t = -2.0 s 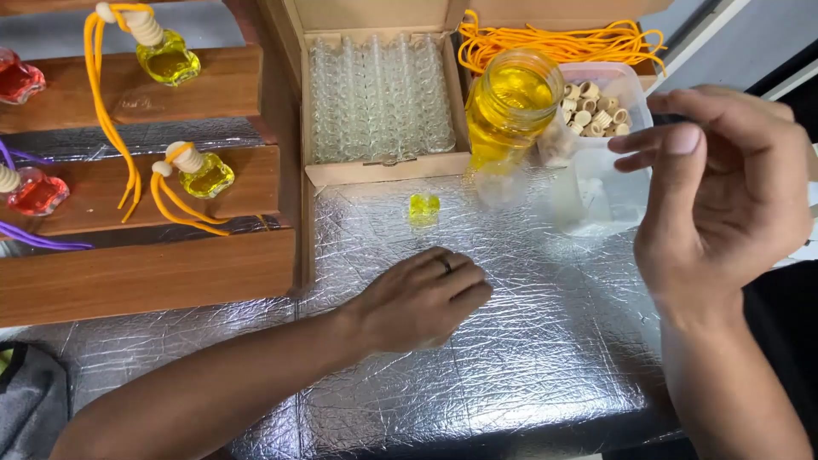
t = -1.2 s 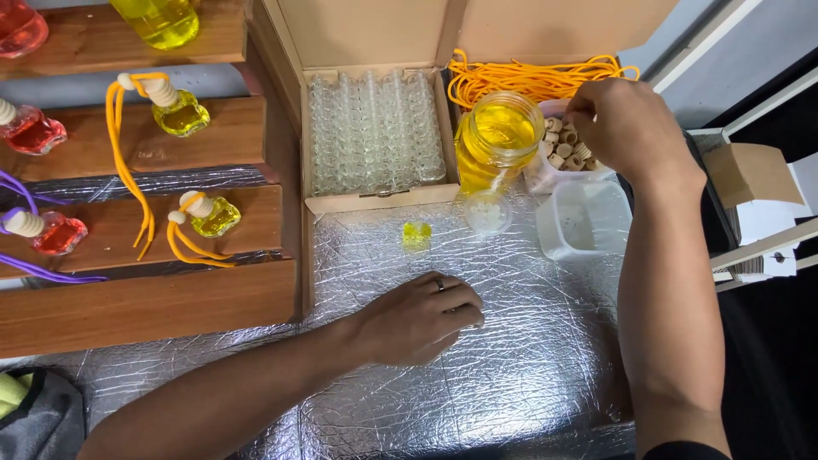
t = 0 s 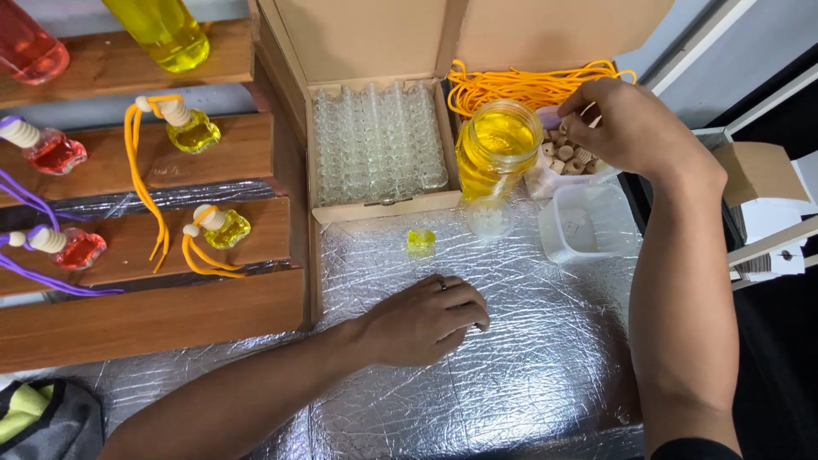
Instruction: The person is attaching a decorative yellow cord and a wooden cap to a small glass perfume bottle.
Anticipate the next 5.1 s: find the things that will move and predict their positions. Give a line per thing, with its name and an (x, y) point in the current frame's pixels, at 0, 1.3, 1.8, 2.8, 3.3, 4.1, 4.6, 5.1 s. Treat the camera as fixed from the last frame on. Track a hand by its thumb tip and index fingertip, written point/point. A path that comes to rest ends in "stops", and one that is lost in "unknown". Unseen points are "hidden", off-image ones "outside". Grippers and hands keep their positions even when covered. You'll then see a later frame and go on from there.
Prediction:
wooden bottle cap: hidden (515, 215) (462, 270) (469, 295) (466, 286) (437, 332) (417, 298) (410, 285)
yellow-orange cord: hidden hidden hidden hidden hidden (455, 377) (472, 364) (421, 360)
left hand: (467, 325)/(482, 327) (460, 280)/(473, 275) (458, 282)/(478, 253) (472, 306)/(485, 297) (471, 299)/(480, 285) (438, 346)/(448, 316) (421, 313)/(428, 286) (412, 291)/(417, 272)
right hand: (571, 121)/(567, 118) (535, 217)/(504, 211) (485, 252)/(472, 237) (471, 102)/(470, 103) (615, 65)/(622, 76) (500, 321)/(494, 326) (500, 297)/(500, 291) (442, 286)/(427, 277)

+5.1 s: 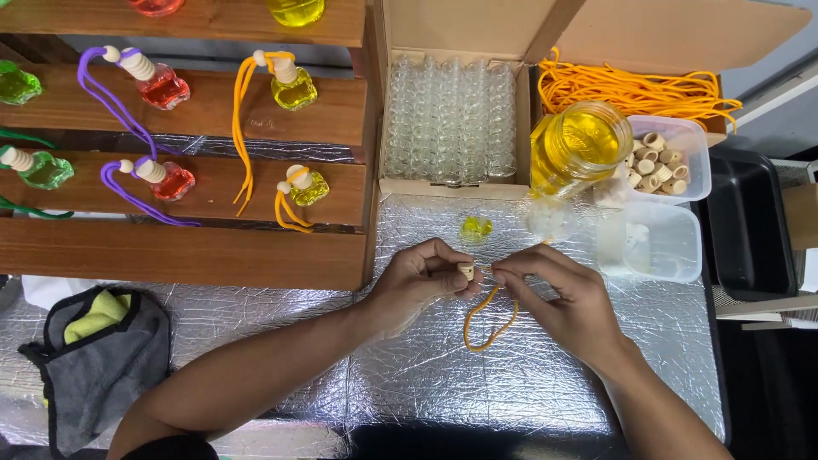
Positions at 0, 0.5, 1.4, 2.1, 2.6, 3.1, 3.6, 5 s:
wooden bottle cap: (465, 271) (469, 272) (472, 272) (471, 267) (471, 269) (465, 260) (460, 254) (465, 263)
yellow-orange cord: (472, 345) (472, 346) (471, 349) (471, 355) (474, 354) (475, 340) (471, 330) (476, 314)
left hand: (468, 277)/(473, 260) (469, 280)/(472, 263) (467, 270)/(478, 266) (467, 270)/(478, 257) (467, 277)/(482, 253) (459, 266)/(473, 253) (458, 262)/(464, 252) (464, 277)/(467, 253)
right hand: (502, 280)/(491, 270) (489, 283)/(485, 275) (489, 280)/(485, 274) (486, 277)/(481, 269) (486, 274)/(480, 263) (512, 256)/(508, 246) (476, 286)/(474, 273) (509, 249)/(507, 238)

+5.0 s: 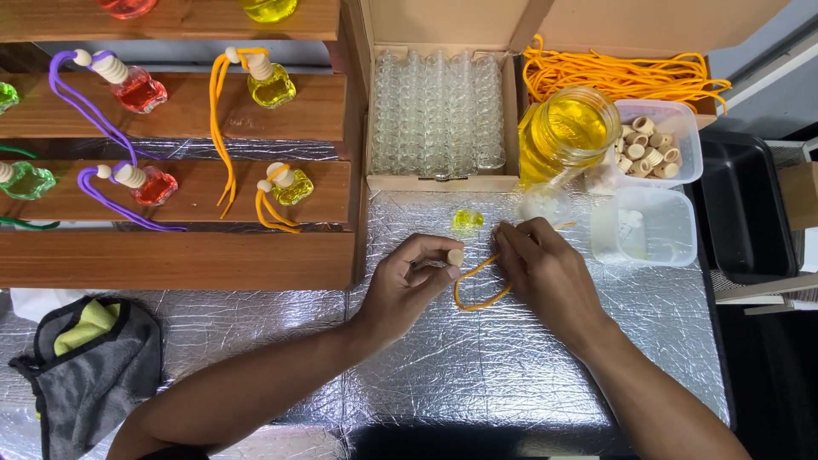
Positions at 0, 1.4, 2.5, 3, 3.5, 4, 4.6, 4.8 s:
wooden bottle cap: (455, 257) (463, 269) (468, 282) (461, 274) (466, 263) (470, 269) stops
yellow-orange cord: (468, 308) (472, 323) (492, 352) (486, 349) (481, 347) (482, 344) (483, 325) (483, 326)
left hand: (454, 271)/(456, 247) (462, 283)/(463, 255) (464, 296)/(465, 276) (459, 284)/(459, 265) (458, 277)/(453, 265) (448, 271)/(449, 270) (434, 251)/(444, 257) (453, 270)/(453, 266)
right hand: (499, 240)/(497, 230) (483, 266)/(477, 254) (478, 279)/(468, 277) (479, 273)/(461, 265) (468, 279)/(467, 260) stops

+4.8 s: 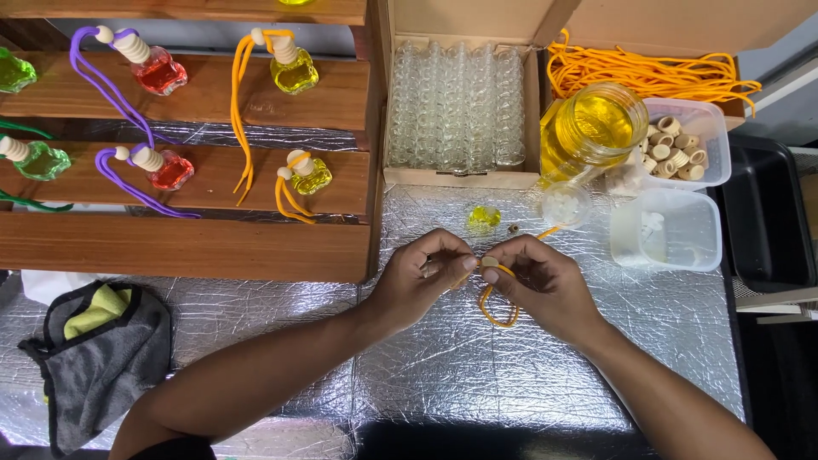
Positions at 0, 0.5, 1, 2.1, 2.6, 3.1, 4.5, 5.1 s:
wooden bottle cap: (489, 263) (489, 263) (510, 249) (501, 255) (494, 259) (499, 255) stops
yellow-orange cord: (498, 323) (500, 323) (513, 300) (498, 291) (491, 291) (493, 283) (492, 256) (488, 254)
left hand: (469, 265)/(470, 261) (476, 266)/(476, 261) (460, 279)/(464, 279) (467, 276)/(485, 255) (475, 266)/(483, 251) (468, 272)/(483, 252) (495, 329)/(475, 311) outside/(431, 405)
right hand: (485, 276)/(481, 257) (489, 273)/(483, 260) (514, 253)/(502, 247) (505, 263)/(494, 254) (499, 268)/(488, 260) (501, 264)/(491, 255) (507, 256)/(497, 248) (505, 261)/(496, 246)

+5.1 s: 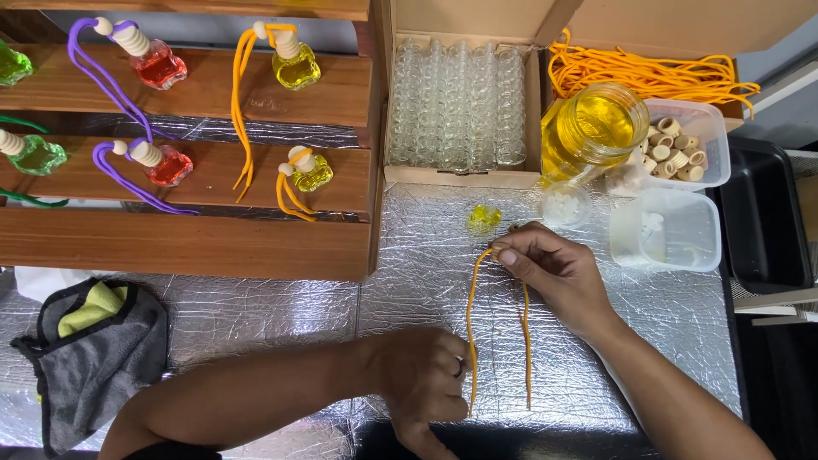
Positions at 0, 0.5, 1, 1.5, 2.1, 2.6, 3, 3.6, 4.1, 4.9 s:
wooden bottle cap: (500, 249) (497, 252) (488, 260) (493, 256) (500, 252) (479, 296) (485, 270) (502, 251) (522, 243) (533, 232)
yellow-orange cord: (487, 253) (486, 254) (475, 261) (483, 259) (488, 254) (470, 300) (479, 274) (492, 263) (510, 255) (521, 243)
left hand: outside/(430, 405) (436, 284)/(432, 319) (473, 267)/(477, 261) (472, 272)/(484, 259) (466, 276)/(485, 255) (479, 287)/(473, 278) (485, 288)/(474, 275) (490, 317)/(478, 302) (493, 340)/(505, 338) (500, 371)/(500, 398)
right hand: (504, 261)/(495, 246) (500, 260)/(489, 246) (488, 266)/(480, 254) (493, 258)/(484, 253) (503, 257)/(492, 250) (486, 292)/(468, 276) (491, 273)/(475, 261) (508, 251)/(500, 250) (525, 237)/(521, 244) (539, 228)/(532, 231)

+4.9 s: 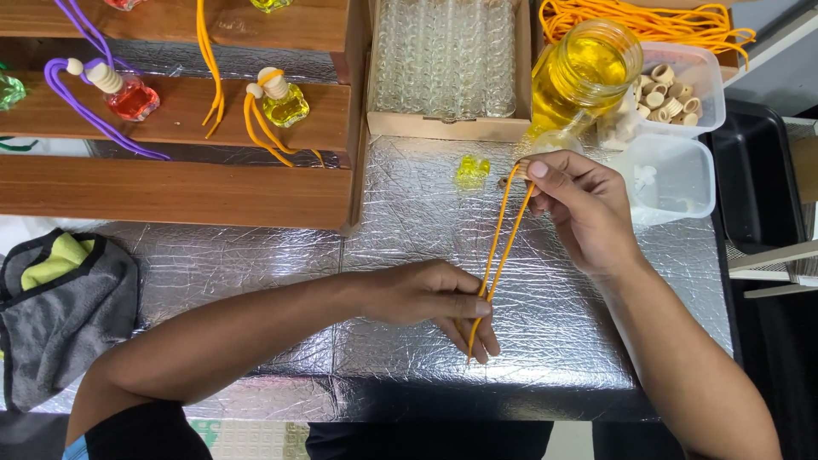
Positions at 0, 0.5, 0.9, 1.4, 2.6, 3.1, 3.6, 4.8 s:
wooden bottle cap: (525, 169) (528, 163) (525, 168) (537, 162) (520, 165) (530, 161) (483, 263) (489, 210)
yellow-orange cord: (513, 176) (516, 169) (511, 174) (523, 167) (507, 170) (516, 166) (468, 265) (474, 205)
small glass bottle of yellow perfume: (472, 170) (472, 170) (472, 170) (472, 170) (472, 170) (472, 170) (472, 170) (470, 233)
left hand: (489, 308)/(490, 339) (484, 342)/(485, 368) (484, 352)/(469, 359) (479, 349)/(488, 363) (468, 369)/(482, 375) (470, 370)/(477, 374) (432, 189)/(443, 213) (472, 251)/(452, 217)
right hand: (531, 162)/(525, 169) (535, 164)/(527, 162) (532, 166)/(525, 168) (547, 159)/(543, 165) (530, 168)/(523, 162) (540, 160)/(531, 158) (480, 260)/(467, 259) (499, 206)/(485, 194)

